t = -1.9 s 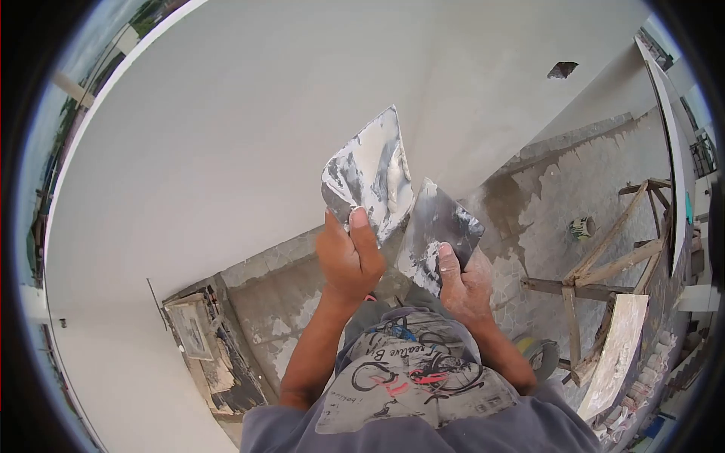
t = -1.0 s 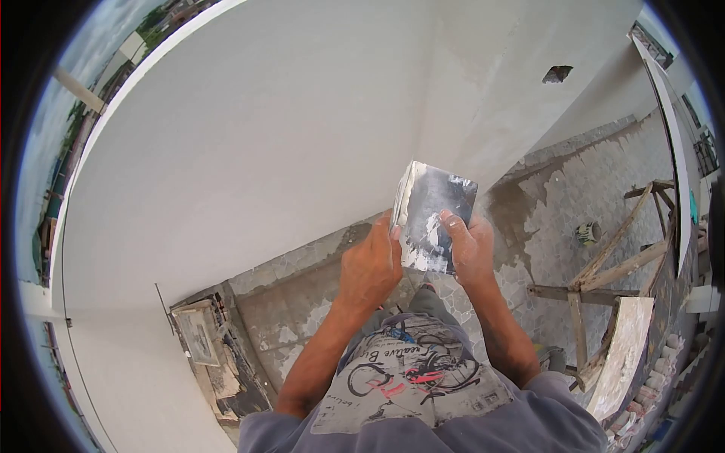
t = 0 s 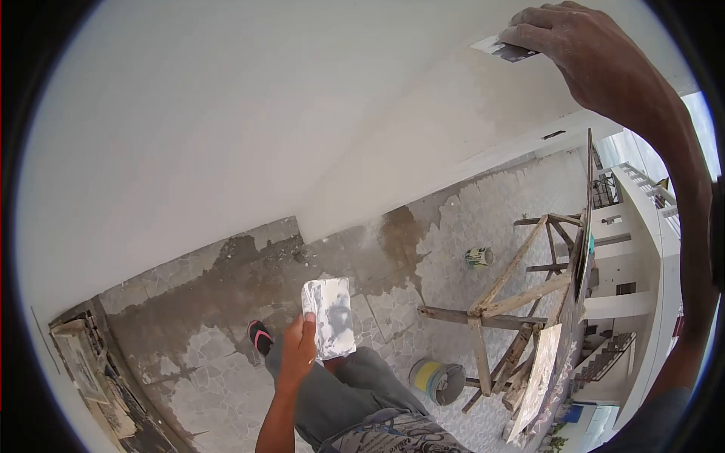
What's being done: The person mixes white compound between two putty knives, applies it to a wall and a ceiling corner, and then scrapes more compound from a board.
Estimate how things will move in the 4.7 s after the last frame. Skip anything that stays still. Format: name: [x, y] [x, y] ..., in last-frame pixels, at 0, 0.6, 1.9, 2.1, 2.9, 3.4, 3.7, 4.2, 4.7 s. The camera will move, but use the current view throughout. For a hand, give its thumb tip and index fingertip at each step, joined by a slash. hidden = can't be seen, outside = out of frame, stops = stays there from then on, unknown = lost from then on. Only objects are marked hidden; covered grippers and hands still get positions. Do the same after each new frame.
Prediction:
putty blade coated in white compound: [328, 318] [343, 333] [349, 334] [349, 335] [349, 336] [345, 338] [348, 338] stops
dark steel putty blade with black grip: [510, 46] [520, 62] [509, 59] [513, 72] [547, 145] [521, 35] [531, 62] [584, 146] [562, 130]
left hand: [310, 316]/[315, 327] [324, 333]/[332, 341] [329, 337]/[335, 349] [329, 337]/[336, 349] [328, 337]/[335, 342] [324, 339]/[330, 347] [326, 339]/[331, 348] [329, 339]/[337, 343] [330, 340]/[335, 349]
right hand: [560, 66]/[523, 45] [524, 74]/[498, 59] [506, 71]/[482, 58] [511, 86]/[486, 71] [541, 158]/[517, 132] [519, 47]/[498, 34] [528, 74]/[506, 58] [576, 165]/[554, 132] [558, 154]/[538, 121]

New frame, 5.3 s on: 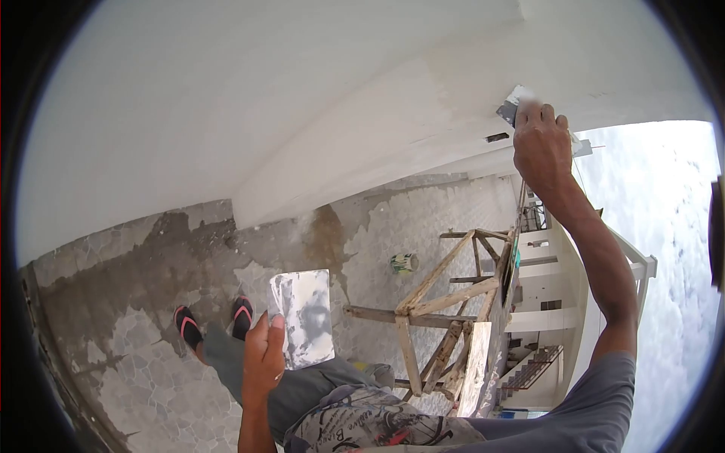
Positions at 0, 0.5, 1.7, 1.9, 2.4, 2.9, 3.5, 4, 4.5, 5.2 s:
dark steel putty blade with black grip: [537, 118] [486, 152] [488, 139] [540, 115] [512, 127] [521, 133] [491, 133] [495, 126] [513, 99] [550, 68]
left hand: [278, 319]/[279, 334] [276, 321]/[279, 334] [276, 322]/[285, 319] [276, 322]/[285, 317] [278, 322]/[285, 327] [282, 321]/[287, 330] [280, 324]/[289, 324] [278, 323]/[288, 325] [279, 323]/[288, 323] [280, 324]/[286, 331]
right hand: [528, 131]/[529, 110] [480, 163]/[469, 138] [482, 153]/[475, 130] [529, 127]/[527, 98] [511, 141]/[506, 112] [520, 140]/[514, 115] [490, 141]/[484, 119] [488, 135]/[482, 116] [499, 110]/[500, 93] [545, 77]/[539, 56]

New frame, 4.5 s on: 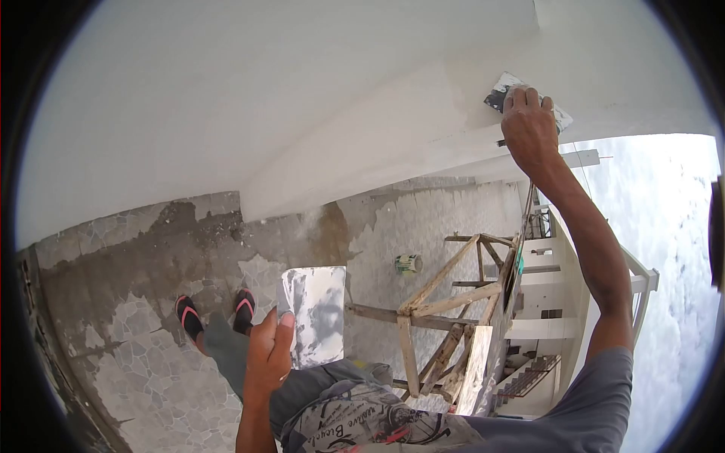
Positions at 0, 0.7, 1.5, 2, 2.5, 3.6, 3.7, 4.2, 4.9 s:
dark steel putty blade with black grip: [528, 105] [565, 77] [519, 134] [565, 97] [587, 88] [558, 76] [559, 78] [484, 112] [469, 147]
right hand: [514, 115]/[516, 98] [560, 86]/[555, 65] [518, 142]/[510, 117] [559, 112]/[555, 86] [584, 100]/[578, 79] [553, 91]/[551, 77] [551, 89]/[550, 77] [483, 124]/[477, 105] [465, 157]/[459, 133]

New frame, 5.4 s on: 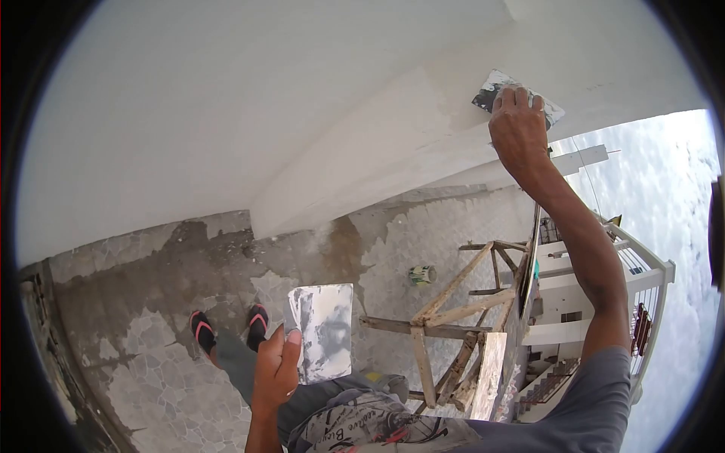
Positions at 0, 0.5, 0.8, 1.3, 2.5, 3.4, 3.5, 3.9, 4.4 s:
putty blade coated in white compound: [322, 333] [318, 329] [321, 327] [318, 325] [435, 268] [457, 260] [452, 259] [448, 260] [448, 289]
dark steel putty blade with black grip: [518, 102] [488, 120] [570, 84] [455, 167] [452, 279] [486, 285] [480, 288] [469, 306] [486, 321]
left hand: [294, 333]/[304, 331] [290, 332]/[295, 344] [293, 329]/[297, 340] [293, 325]/[302, 328] [434, 257]/[422, 251] [463, 251]/[444, 236] [457, 251]/[439, 234] [453, 250]/[436, 236] [463, 272]/[445, 265]
right hand: [503, 116]/[506, 99] [486, 136]/[481, 110] [570, 102]/[571, 80] [453, 185]/[448, 164] [454, 295]/[455, 277] [487, 299]/[485, 290] [483, 302]/[480, 293] [473, 313]/[466, 308] [492, 332]/[484, 323]

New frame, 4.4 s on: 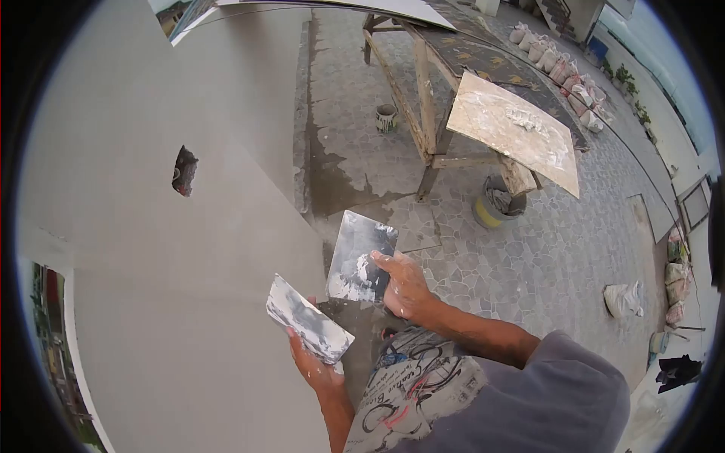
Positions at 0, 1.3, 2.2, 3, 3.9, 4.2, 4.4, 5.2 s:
putty blade coated in white compound: [309, 319] [333, 284] [288, 298] [308, 303] [283, 312] [283, 313] [284, 313] [278, 305]
dark steel putty blade with black grip: [361, 257] [366, 240] [357, 255] [355, 267] [356, 294] [350, 301] [349, 305] [328, 296]
left hand: [287, 327]/[294, 305] [304, 290]/[322, 279] [265, 306]/[280, 294] [283, 308]/[300, 303] [259, 306]/[283, 289] [256, 308]/[279, 287] [256, 309]/[278, 288] [253, 312]/[268, 299]
right hand: [376, 253]/[367, 251] [368, 234]/[351, 249] [362, 239]/[360, 252] [358, 237]/[354, 256] [352, 278]/[350, 271] [345, 286]/[343, 277] [343, 292]/[341, 281] [359, 306]/[316, 304]

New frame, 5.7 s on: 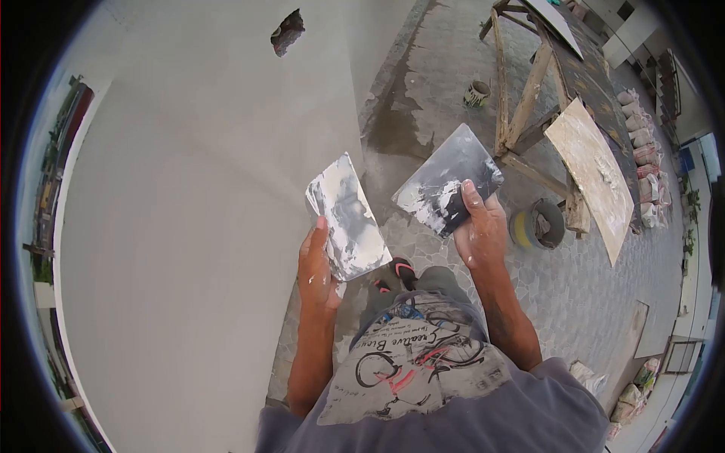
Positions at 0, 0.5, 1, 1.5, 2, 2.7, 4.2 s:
putty blade coated in white compound: [348, 217] [404, 226] [341, 222] [341, 229] [333, 231] [329, 231] [343, 234]
dark steel putty blade with black grip: [449, 181] [437, 174] [372, 170] [371, 176] [362, 181] [357, 182] [377, 183]
left hand: [322, 220]/[341, 209] [375, 227]/[394, 222] [313, 226]/[332, 223] [312, 228]/[333, 224] [322, 237]/[329, 228] [330, 262]/[319, 242] [310, 237]/[330, 227]
right hand: [468, 187]/[459, 176] [445, 188]/[429, 192] [437, 220]/[437, 202] [457, 206]/[452, 198] [495, 185]/[491, 175] [500, 161]/[489, 157] [476, 177]/[480, 179]

